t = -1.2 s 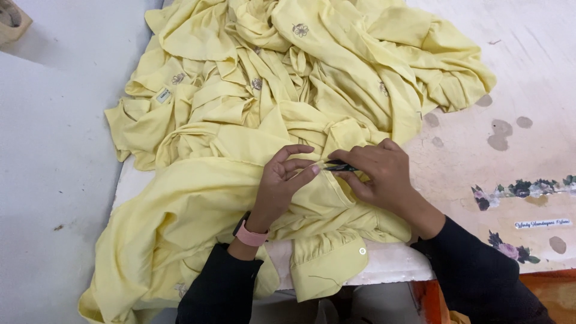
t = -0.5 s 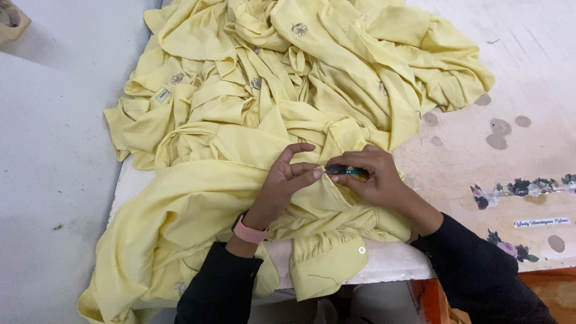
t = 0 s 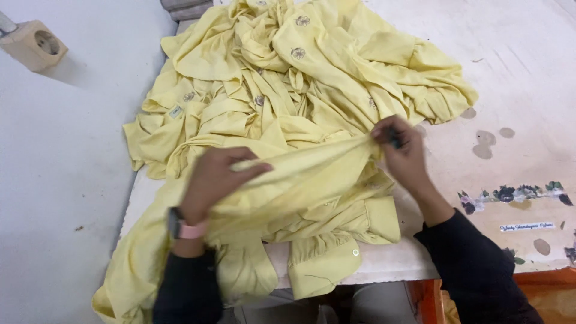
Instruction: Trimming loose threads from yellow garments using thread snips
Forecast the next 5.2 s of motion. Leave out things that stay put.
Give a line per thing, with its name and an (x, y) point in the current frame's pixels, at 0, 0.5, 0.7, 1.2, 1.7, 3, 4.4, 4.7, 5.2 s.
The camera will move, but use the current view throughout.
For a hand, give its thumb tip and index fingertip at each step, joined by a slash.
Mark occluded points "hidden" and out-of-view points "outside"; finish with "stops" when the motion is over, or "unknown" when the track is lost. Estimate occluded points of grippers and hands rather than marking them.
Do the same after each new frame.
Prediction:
black and teal thread snips: (393, 137) (410, 126) (391, 138) (369, 141) (347, 171) (316, 171) (394, 127) (392, 125) (325, 171)
yellow embroidered shirt: (265, 200) (260, 199) (267, 207) (249, 202) (243, 207) (241, 212) (267, 206) (267, 206) (243, 210)
left hand: (271, 168)/(261, 165) (199, 165)/(193, 157) (284, 156)/(280, 130) (320, 166)/(297, 168) (318, 173)/(298, 172) (321, 177)/(301, 177) (295, 181)/(275, 184) (290, 172)/(267, 179) (295, 177)/(269, 179)
right hand: (375, 139)/(371, 132) (391, 116)/(394, 117) (368, 132)/(372, 131) (363, 149)/(366, 134) (328, 160)/(328, 157) (325, 170)/(318, 164) (390, 129)/(396, 124) (385, 131)/(396, 117) (320, 178)/(320, 163)

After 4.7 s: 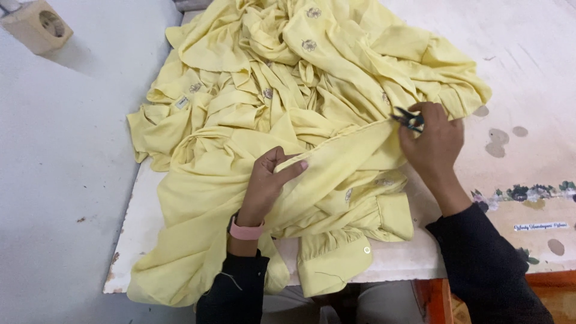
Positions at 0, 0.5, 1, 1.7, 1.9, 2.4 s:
black and teal thread snips: (409, 120) (342, 165) (334, 167) (332, 169) (340, 177) (404, 132)
yellow embroidered shirt: (279, 200) (255, 203) (258, 202) (257, 204) (257, 204) (270, 217)
left hand: (305, 164)/(281, 171) (309, 170)/(283, 172) (315, 175)/(287, 176) (314, 177)/(288, 178) (322, 182)/(301, 183) (238, 228)/(227, 226)
right hand: (400, 126)/(413, 111) (335, 172)/(336, 156) (338, 167)/(337, 160) (344, 171)/(334, 164) (336, 177)/(332, 160) (384, 128)/(390, 130)

